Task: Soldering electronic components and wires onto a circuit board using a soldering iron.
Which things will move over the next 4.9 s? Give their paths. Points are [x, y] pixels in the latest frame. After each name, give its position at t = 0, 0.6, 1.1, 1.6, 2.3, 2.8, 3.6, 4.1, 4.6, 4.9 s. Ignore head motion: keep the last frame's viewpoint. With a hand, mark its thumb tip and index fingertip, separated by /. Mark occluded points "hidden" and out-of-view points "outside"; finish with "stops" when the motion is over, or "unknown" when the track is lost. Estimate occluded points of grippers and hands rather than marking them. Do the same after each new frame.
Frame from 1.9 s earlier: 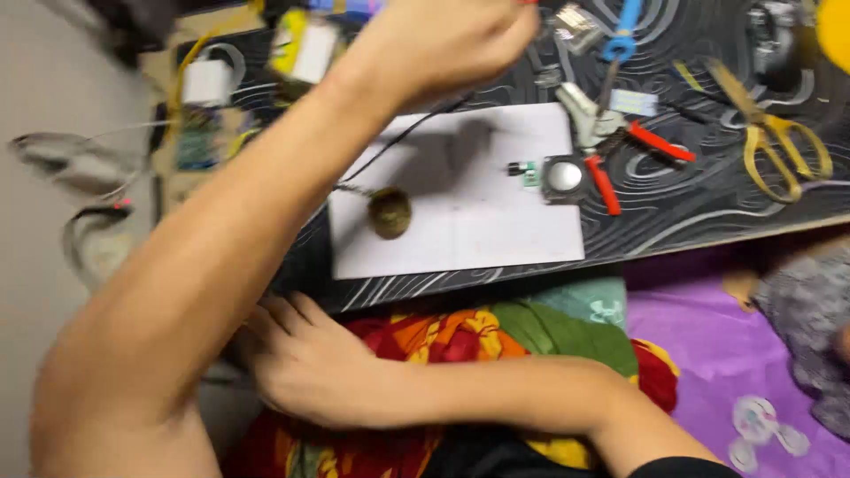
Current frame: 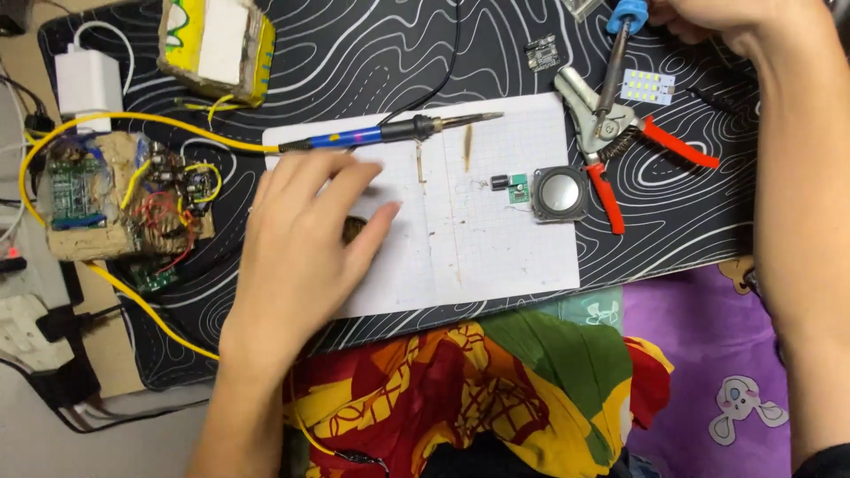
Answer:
light blue soldering iron: [626, 21] [626, 21] [626, 21] [712, 103] [541, 266] [517, 269] [498, 267] [501, 267] [488, 268] [481, 268]
small black circuit board: [541, 53] [546, 55] [420, 195] [426, 272] [447, 277] stops
left hand: [389, 211]/[377, 174] [521, 49]/[516, 44] [418, 222]/[419, 161] [435, 305]/[400, 283] [445, 296]/[446, 267] [442, 299]/[446, 272] stops
right hand: outside/[678, 13] outside/[707, 9] unknown

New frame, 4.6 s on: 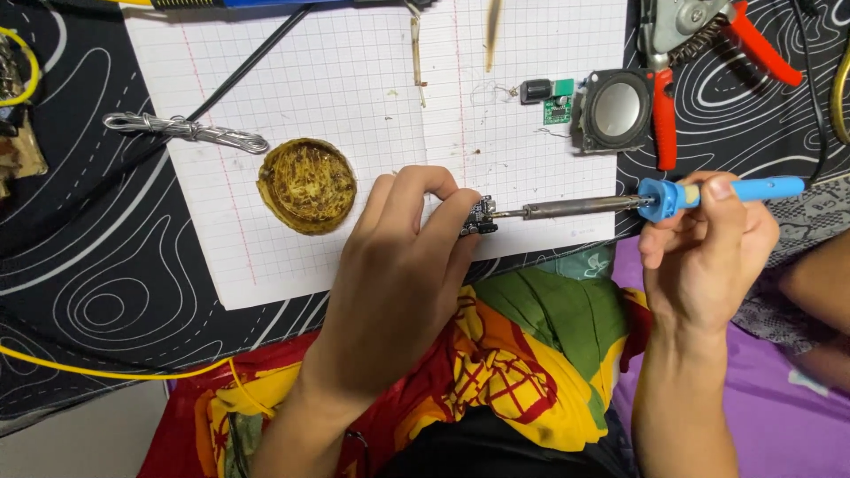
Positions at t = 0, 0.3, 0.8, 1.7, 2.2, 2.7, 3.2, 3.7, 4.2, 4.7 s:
light blue soldering iron: [651, 200] [641, 200] [639, 200] [629, 200] [625, 198] [622, 199] [616, 199] [619, 195] [624, 201] [626, 202]

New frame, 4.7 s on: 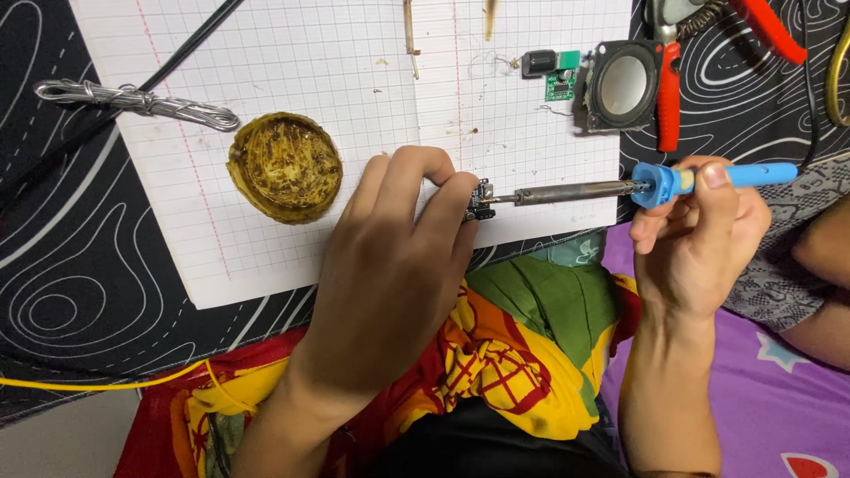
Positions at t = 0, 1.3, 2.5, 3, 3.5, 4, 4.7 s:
light blue soldering iron: [644, 186] [638, 177] [649, 189] [647, 191] [644, 190] [669, 186] [759, 110]
small black circuit board: [478, 199] [463, 211] [469, 203] [473, 200] [472, 202] [472, 204] [472, 224]
left hand: [469, 219]/[476, 185] [461, 226]/[465, 195] [462, 216]/[466, 177] [461, 210]/[467, 178] [464, 221]/[469, 184] [460, 232]/[469, 189] outside
right hand: [717, 170]/[683, 170] [706, 167]/[670, 178] [720, 172]/[682, 174] [717, 172]/[675, 175] [714, 174]/[676, 175] [749, 169]/[703, 173] outside/[814, 94]

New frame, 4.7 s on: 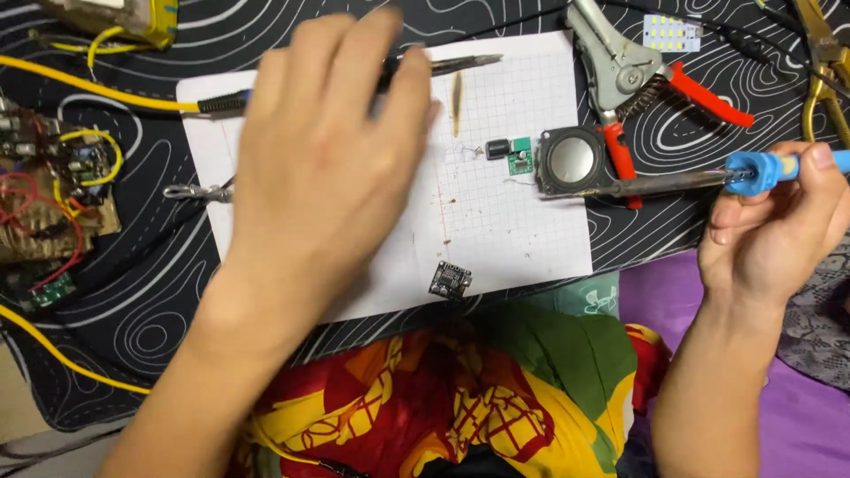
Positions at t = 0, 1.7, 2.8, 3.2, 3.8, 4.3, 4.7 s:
dark blue soldering iron with yellow cord: [388, 73] hidden [333, 141] [360, 156] [355, 196] [381, 227] [390, 226]
light blue soldering iron: [741, 174] [722, 182] [693, 60] outside outside stops
left hand: [434, 108]/[415, 45] [129, 288]/[90, 308] [318, 155]/[331, 94] [346, 170]/[375, 108] [320, 205]/[360, 152] [353, 238]/[398, 182] [387, 237]/[386, 183]
right hand: [831, 160]/[783, 160] [807, 157]/[759, 162] unknown

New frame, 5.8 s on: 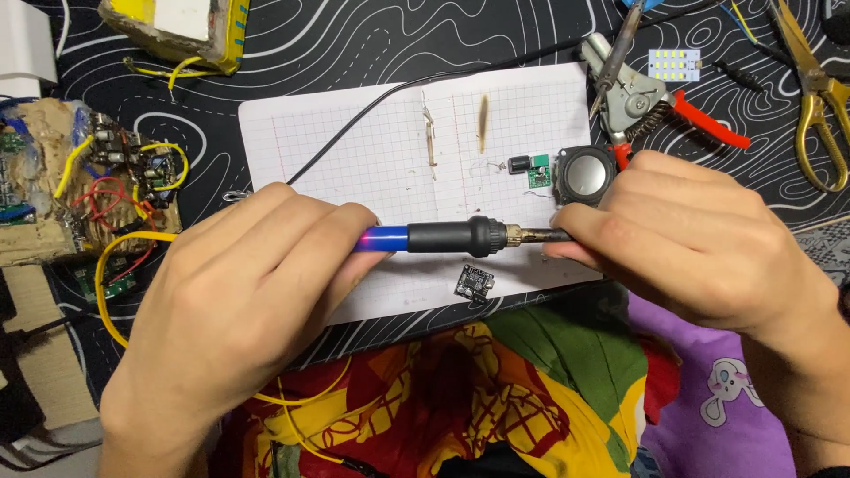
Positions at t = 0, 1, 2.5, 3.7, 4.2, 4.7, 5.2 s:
dark blue soldering iron with yellow cord: [417, 238] [420, 251] [417, 263] [408, 270] [404, 265] [457, 205] [489, 203]
left hand: [381, 245]/[365, 222] [404, 272]/[395, 241] [402, 273]/[400, 244] [395, 280]/[389, 247] [380, 275]/[380, 235] outside outside
right hand: [547, 244]/[563, 224] [536, 254]/[541, 225] [525, 271]/[558, 261] [566, 282]/[584, 276] [563, 277]/[582, 245] [622, 212]/[589, 211] [653, 213]/[616, 204]

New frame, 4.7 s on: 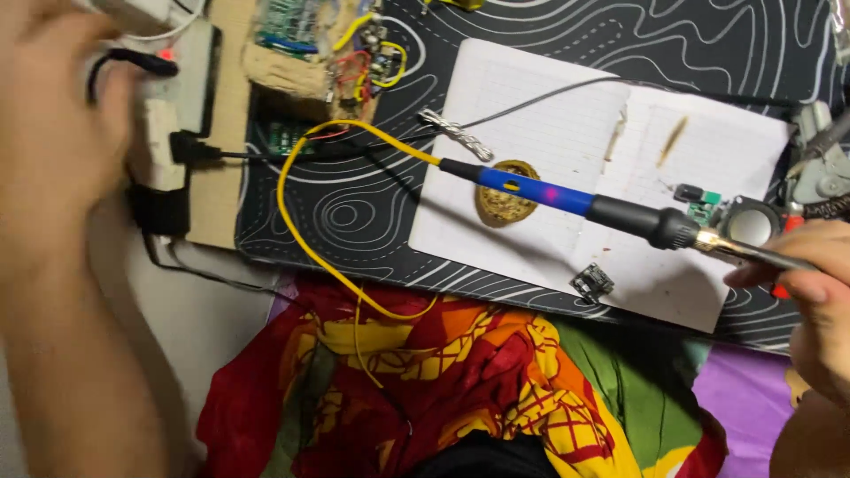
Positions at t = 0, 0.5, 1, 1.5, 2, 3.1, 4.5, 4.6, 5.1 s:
dark blue soldering iron with yellow cord: [611, 212] [628, 226] [631, 234] [637, 239] [661, 245] [780, 271] [742, 249] [735, 245] [743, 246]
black power plug with cord: [154, 64] [151, 61] [146, 61] [118, 43] hidden hidden hidden hidden hidden
left hand: [122, 77]/[115, 37] [128, 74]/[129, 56] [120, 80]/[126, 46] [109, 66]/[120, 16] [506, 225]/[502, 165] [790, 300]/[829, 244] [758, 261]/[793, 245] [749, 258]/[786, 245] [743, 256]/[768, 240]
right hand: [810, 274]/[748, 268] [820, 294]/[765, 275] [828, 310]/[773, 283] [831, 318]/[781, 293] outside [816, 328]/[848, 299] [810, 303]/[845, 270] [808, 311]/[824, 265] [813, 290]/[835, 266]

